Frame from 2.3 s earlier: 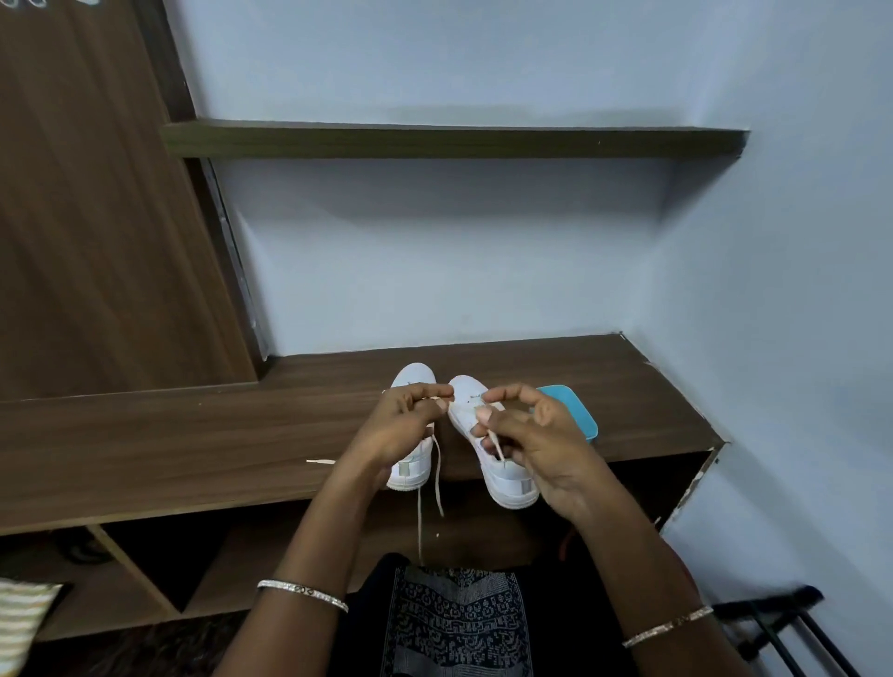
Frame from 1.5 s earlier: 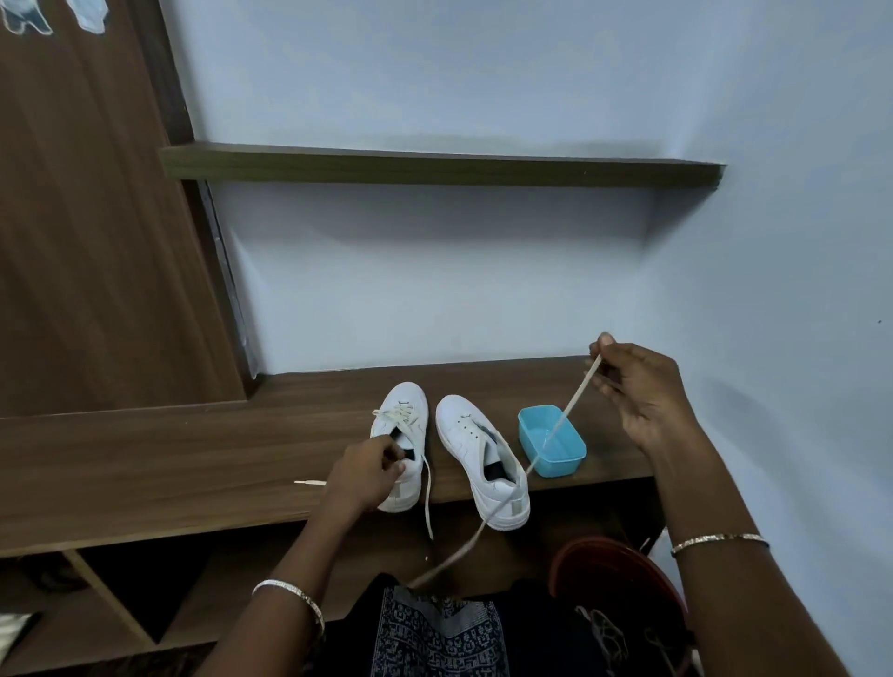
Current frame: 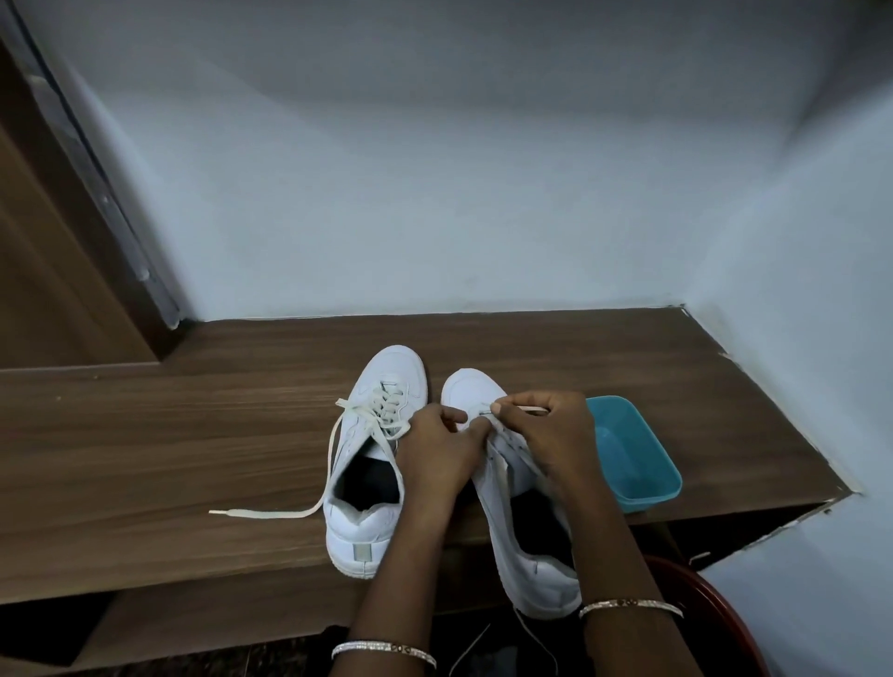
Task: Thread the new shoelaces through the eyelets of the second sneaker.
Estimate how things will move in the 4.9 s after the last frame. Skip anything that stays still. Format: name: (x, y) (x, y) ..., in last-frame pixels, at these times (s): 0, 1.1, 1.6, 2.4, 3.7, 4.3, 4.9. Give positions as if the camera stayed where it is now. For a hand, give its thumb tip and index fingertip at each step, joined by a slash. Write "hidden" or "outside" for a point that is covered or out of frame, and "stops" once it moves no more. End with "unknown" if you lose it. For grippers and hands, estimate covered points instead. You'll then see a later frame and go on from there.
white shoelace: (537, 410) (492, 417) (487, 418) (492, 414) (549, 429) (528, 391) (542, 425)
left hand: (482, 413)/(467, 417) (467, 418)/(467, 410) (462, 418)/(469, 413) (397, 356)/(410, 360) (484, 395)/(466, 376) (391, 322)/(412, 332) (481, 385)/(480, 391)
right hand: (496, 404)/(497, 405) (497, 427)/(490, 426) (486, 426)/(481, 423) (496, 412)/(502, 411) (524, 390)/(522, 372) (534, 389)/(535, 371) (510, 398)/(509, 374)

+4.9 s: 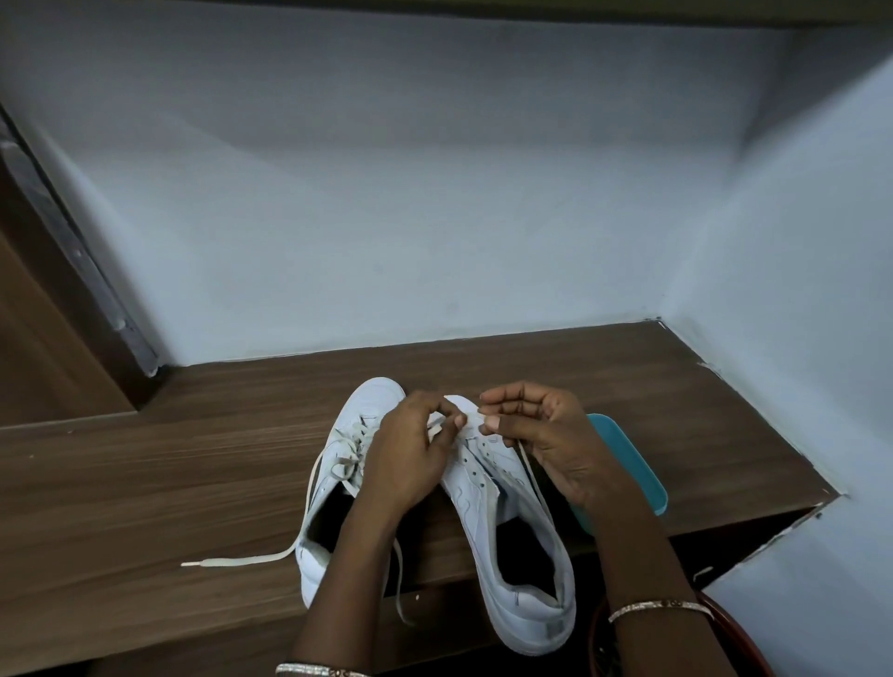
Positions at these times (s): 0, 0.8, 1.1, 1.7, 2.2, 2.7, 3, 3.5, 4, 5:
white shoelace: (522, 449) (487, 420) (482, 405) (478, 405) (483, 411) (471, 399) (478, 412) (458, 421) (452, 433) (461, 438)
left hand: (459, 413)/(459, 419) (486, 420)/(480, 425) (386, 404)/(387, 418) (434, 394)/(437, 400) (429, 406)/(430, 357) (408, 390)/(408, 397) (464, 413)/(468, 377) (463, 418)/(469, 420) (466, 421)/(464, 417) (477, 431)/(472, 441)
right hand: (488, 424)/(486, 401) (494, 418)/(496, 410) (527, 415)/(528, 407) (496, 419)/(496, 407) (522, 406)/(521, 394) (526, 410)/(523, 399) (498, 419)/(491, 403) (488, 416)/(487, 410) (476, 457)/(484, 424) (505, 445)/(494, 434)

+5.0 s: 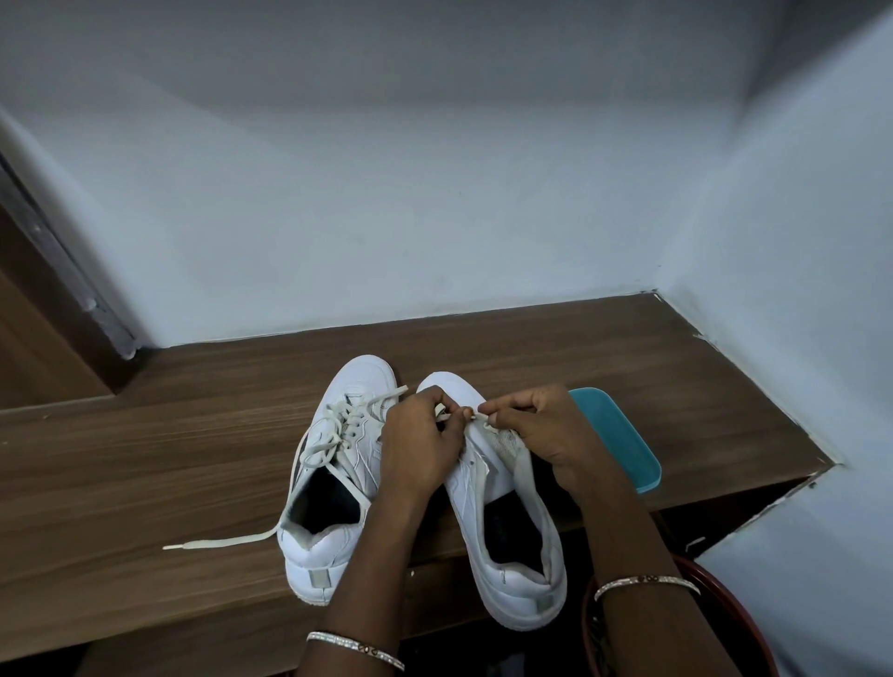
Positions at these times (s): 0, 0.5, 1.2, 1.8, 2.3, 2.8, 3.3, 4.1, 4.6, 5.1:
white shoelace: (449, 415) (449, 416) (441, 415) (465, 417) (459, 418) (471, 418) (470, 418) (489, 414) (474, 418) (506, 401)
left hand: (465, 407)/(460, 417) (470, 413)/(465, 421) (467, 418)/(466, 421) (461, 426)/(444, 383) (405, 425)/(423, 382) (440, 439)/(414, 399) (439, 436)/(419, 407) (438, 439)/(413, 409) (440, 440)/(415, 412) (449, 424)/(433, 423)
right hand: (495, 421)/(483, 410) (489, 412)/(478, 410) (487, 418)/(477, 418) (534, 379)/(527, 371) (500, 408)/(489, 398) (550, 359)/(552, 361) (496, 407)/(493, 395) (568, 351)/(562, 358) (509, 394)/(509, 401) (576, 364)/(559, 369)

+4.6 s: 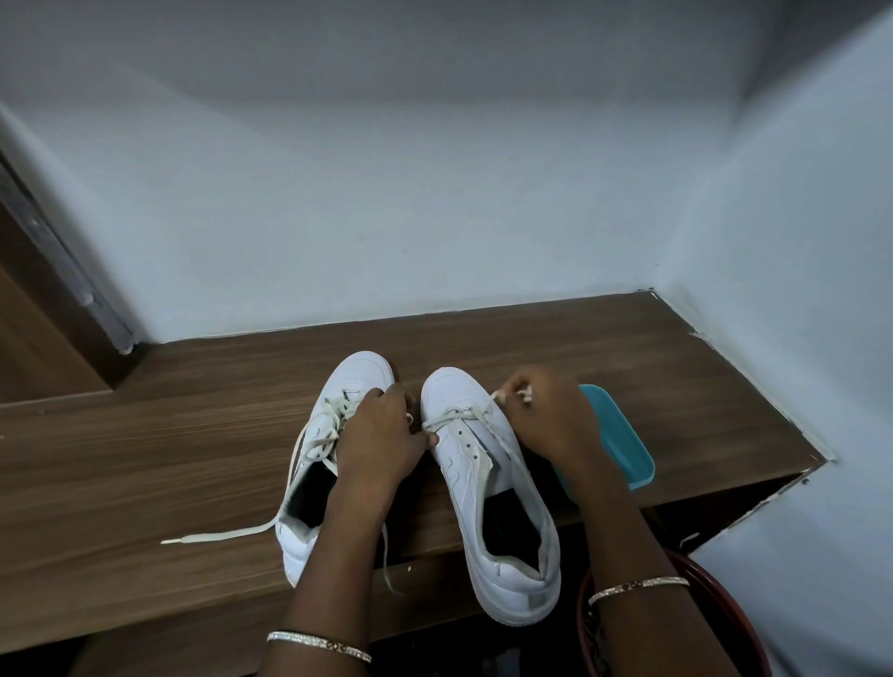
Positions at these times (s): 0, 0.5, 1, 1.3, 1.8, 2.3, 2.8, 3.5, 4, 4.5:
white shoelace: (472, 413) (503, 397) (480, 413) (468, 414) (466, 414) (463, 417) (507, 417) (492, 478) (498, 507) (535, 536)
left hand: (437, 435)/(412, 407) (447, 420)/(431, 419) (443, 410)/(438, 428) (409, 386)/(430, 411) (427, 362)/(424, 382) (374, 359)/(403, 342) (455, 396)/(475, 373) (420, 434)/(438, 425) (280, 217)/(334, 176) (331, 226)/(374, 191)
right hand: (506, 390)/(507, 397) (573, 360)/(556, 365) (507, 389)/(503, 384) (495, 406)/(493, 409) (480, 419)/(483, 395) (544, 383)/(527, 320) (514, 384)/(527, 357) (698, 439)/(645, 356) (485, 395)/(484, 438) (519, 441)/(471, 362)

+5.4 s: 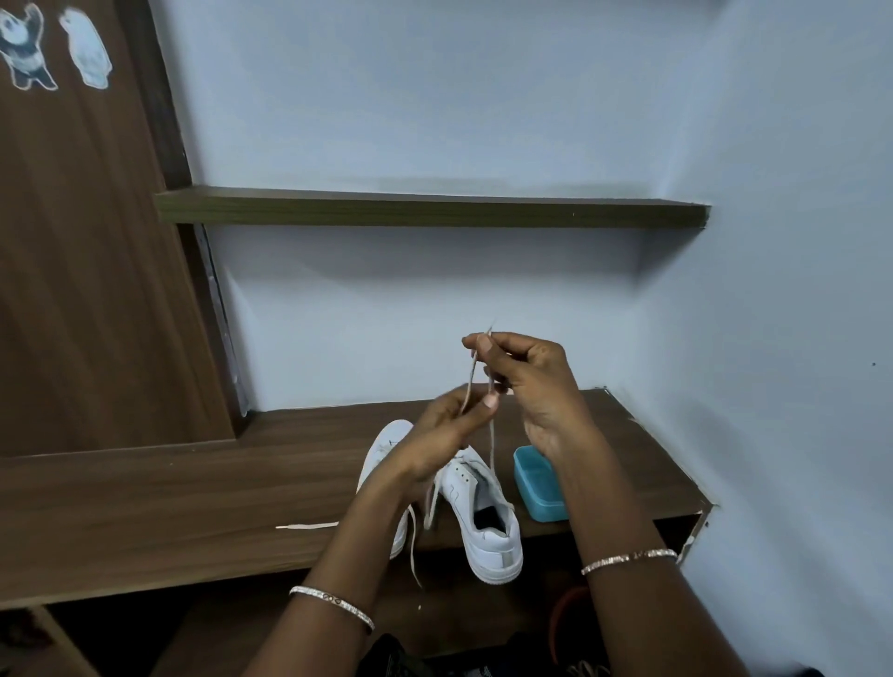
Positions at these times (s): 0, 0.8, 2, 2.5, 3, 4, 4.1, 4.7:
white shoelace: (488, 412) (498, 423) (488, 428) (490, 426) (478, 416) (471, 515) (466, 513) (480, 492)
left hand: (495, 397)/(507, 397) (464, 380)/(470, 402) (513, 356)/(522, 396) (504, 355)/(516, 392) (486, 354)/(497, 381) (453, 467)/(438, 505) (446, 471)/(432, 503) (451, 456)/(456, 481)
right hand: (479, 340)/(469, 340) (534, 415)/(541, 410) (440, 463)/(461, 468) (449, 467)/(463, 460) (448, 441)/(464, 449) (484, 450)/(493, 476) (468, 458)/(483, 484) (514, 441)/(516, 451)

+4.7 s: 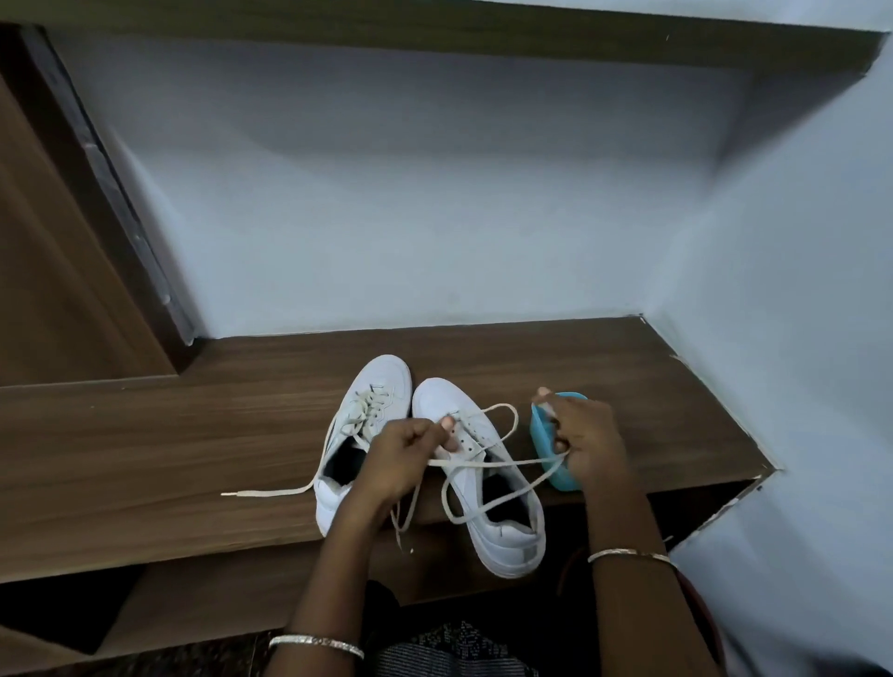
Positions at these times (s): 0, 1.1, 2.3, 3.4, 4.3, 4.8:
white shoelace: (488, 463) (476, 509) (453, 475) (446, 433) (438, 433) (444, 424)
left hand: (451, 418)/(457, 450) (469, 417)/(448, 414) (440, 440)/(440, 435) (377, 375)/(383, 377) (422, 383)/(408, 389) (407, 386)/(417, 415)
right hand: (536, 393)/(538, 409) (461, 390)/(469, 408) (464, 430)/(469, 417) (479, 402)/(484, 400) (471, 387)/(474, 411) (500, 367)/(476, 396)

